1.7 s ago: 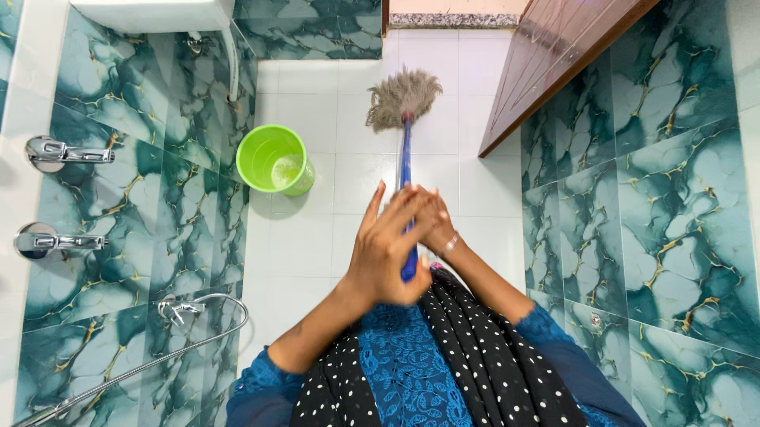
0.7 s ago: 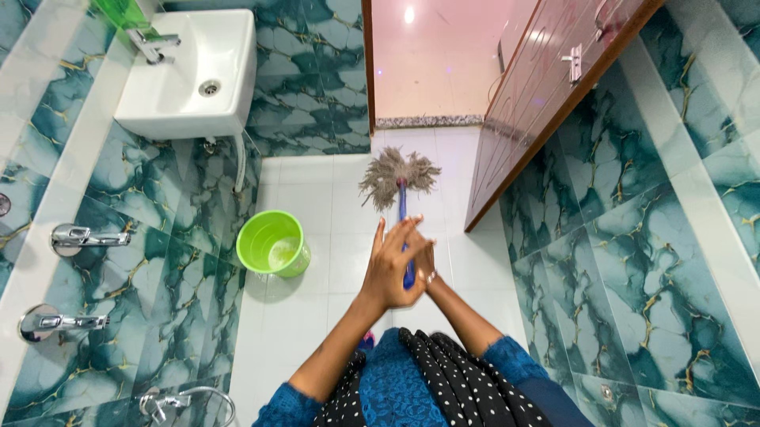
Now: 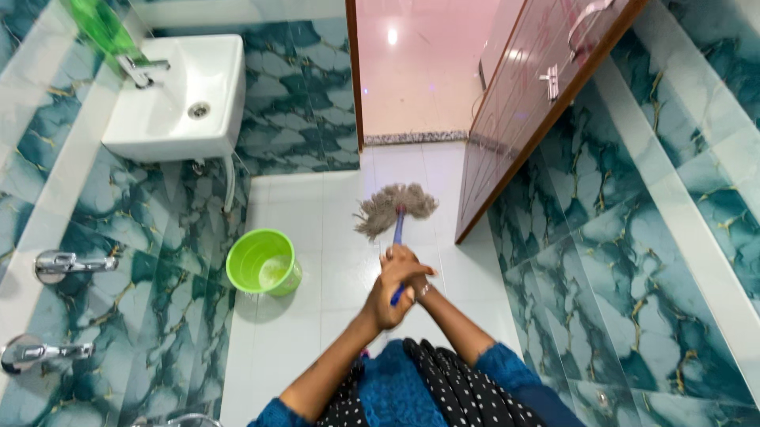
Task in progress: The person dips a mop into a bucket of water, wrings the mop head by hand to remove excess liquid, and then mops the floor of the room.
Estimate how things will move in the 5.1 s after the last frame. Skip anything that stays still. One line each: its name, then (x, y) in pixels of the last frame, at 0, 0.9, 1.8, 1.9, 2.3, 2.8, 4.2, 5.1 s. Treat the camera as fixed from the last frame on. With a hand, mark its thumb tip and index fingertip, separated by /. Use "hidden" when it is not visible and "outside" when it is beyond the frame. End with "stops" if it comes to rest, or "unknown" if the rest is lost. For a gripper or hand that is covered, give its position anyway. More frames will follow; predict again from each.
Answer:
string mop with blue handle: (399, 230) (427, 246) (443, 219) (443, 225) (445, 220) (454, 191) (463, 246) (346, 289)
left hand: (414, 291)/(427, 273) (416, 350)/(441, 339) (432, 289)/(430, 289) (444, 304)/(435, 301) (445, 301)/(451, 302) (447, 262)/(443, 274) (484, 347)/(473, 349) (424, 398)/(425, 384)
right hand: (379, 255)/(385, 255) (389, 289)/(401, 297) (416, 265)/(417, 260) (415, 276)/(419, 273) (419, 264)/(426, 262) (431, 244)/(435, 241) (439, 298)/(454, 305) (360, 337)/(373, 340)

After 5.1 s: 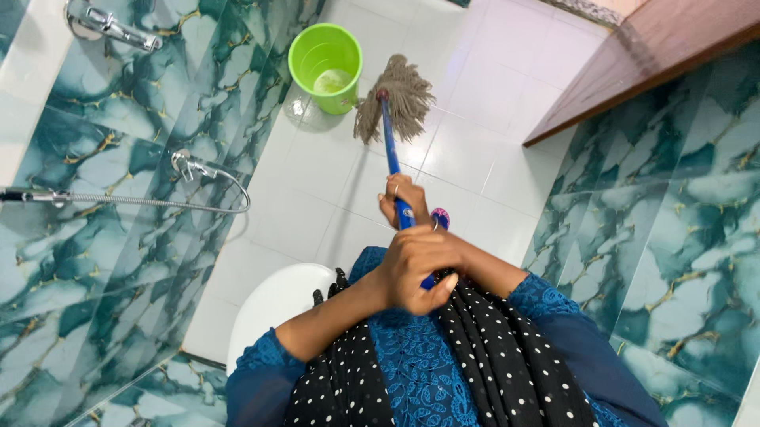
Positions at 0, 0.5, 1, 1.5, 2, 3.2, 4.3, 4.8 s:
string mop with blue handle: (389, 139) (389, 40) (394, 112) (370, 130) outside (293, 30) (336, 34) (356, 66)
left hand: (451, 282)/(456, 269) (469, 129)/(466, 131) (475, 234)/(469, 228) (404, 272)/(407, 267) (420, 91)/(419, 90) (299, 109)/(296, 94) (272, 108)/(270, 101) (254, 162)/(276, 157)
right hand: (381, 194)/(394, 201) (401, 114)/(410, 104) (391, 177)/(412, 176) (368, 177)/(382, 185) (377, 70)/(373, 56) (296, 110)/(305, 104) (306, 92)/(315, 96) (314, 119)/(325, 130)

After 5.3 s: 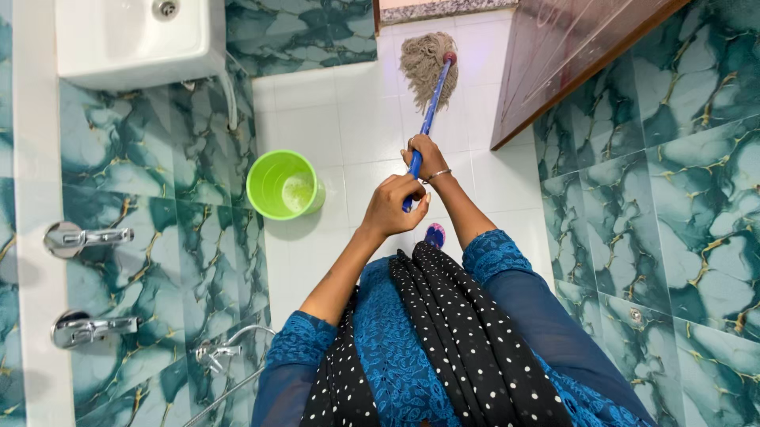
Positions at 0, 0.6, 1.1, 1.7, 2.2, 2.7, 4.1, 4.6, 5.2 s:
string mop with blue handle: (436, 101) (432, 145) (435, 80) (437, 154) (444, 101) (456, 118) (460, 133) (446, 114) (412, 61)
left hand: (427, 197)/(420, 199) (489, 277)/(503, 261) (442, 155)/(451, 141) (435, 274)/(464, 264) (437, 181)/(444, 176) (451, 218)/(477, 174) (502, 254)/(504, 223) (479, 243)/(488, 217) (406, 166)/(407, 157)
right hand: (405, 151)/(414, 152) (409, 202)/(422, 206) (402, 120)/(414, 130) (396, 205)/(412, 217) (409, 143)/(419, 151) (408, 190)/(410, 179) (423, 203)/(432, 198) (411, 177)/(415, 169) (374, 115)/(384, 120)

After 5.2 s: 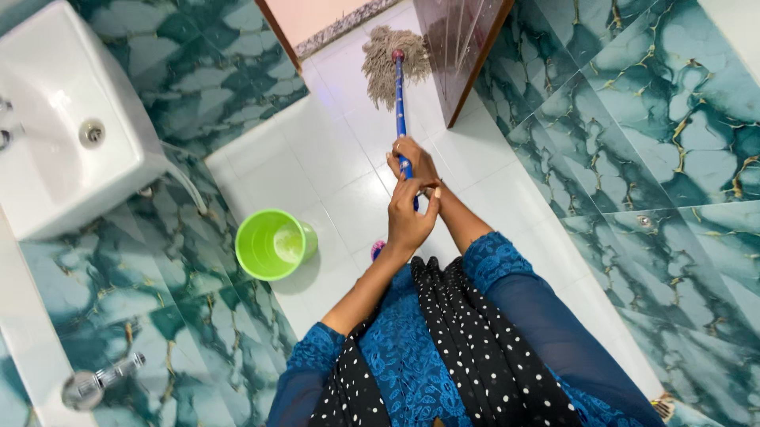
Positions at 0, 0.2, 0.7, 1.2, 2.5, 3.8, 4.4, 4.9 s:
string mop with blue handle: (400, 100) (398, 120) (459, 178) (504, 205) (466, 192) (450, 243) (404, 173) (437, 194)
left hand: (437, 195)/(434, 187) (428, 201)/(428, 194) (486, 254)/(492, 247) (553, 295)/(554, 284) (393, 255)/(392, 250) (341, 363)/(343, 327) (465, 263)/(462, 259) (505, 276)/(492, 262)
right hand: (386, 157)/(397, 158) (383, 173)/(393, 180) (414, 224)/(426, 226) (451, 245)/(468, 252) (398, 242)/(408, 242) (388, 259)/(396, 260) (397, 204)/(394, 190) (422, 226)/(427, 215)

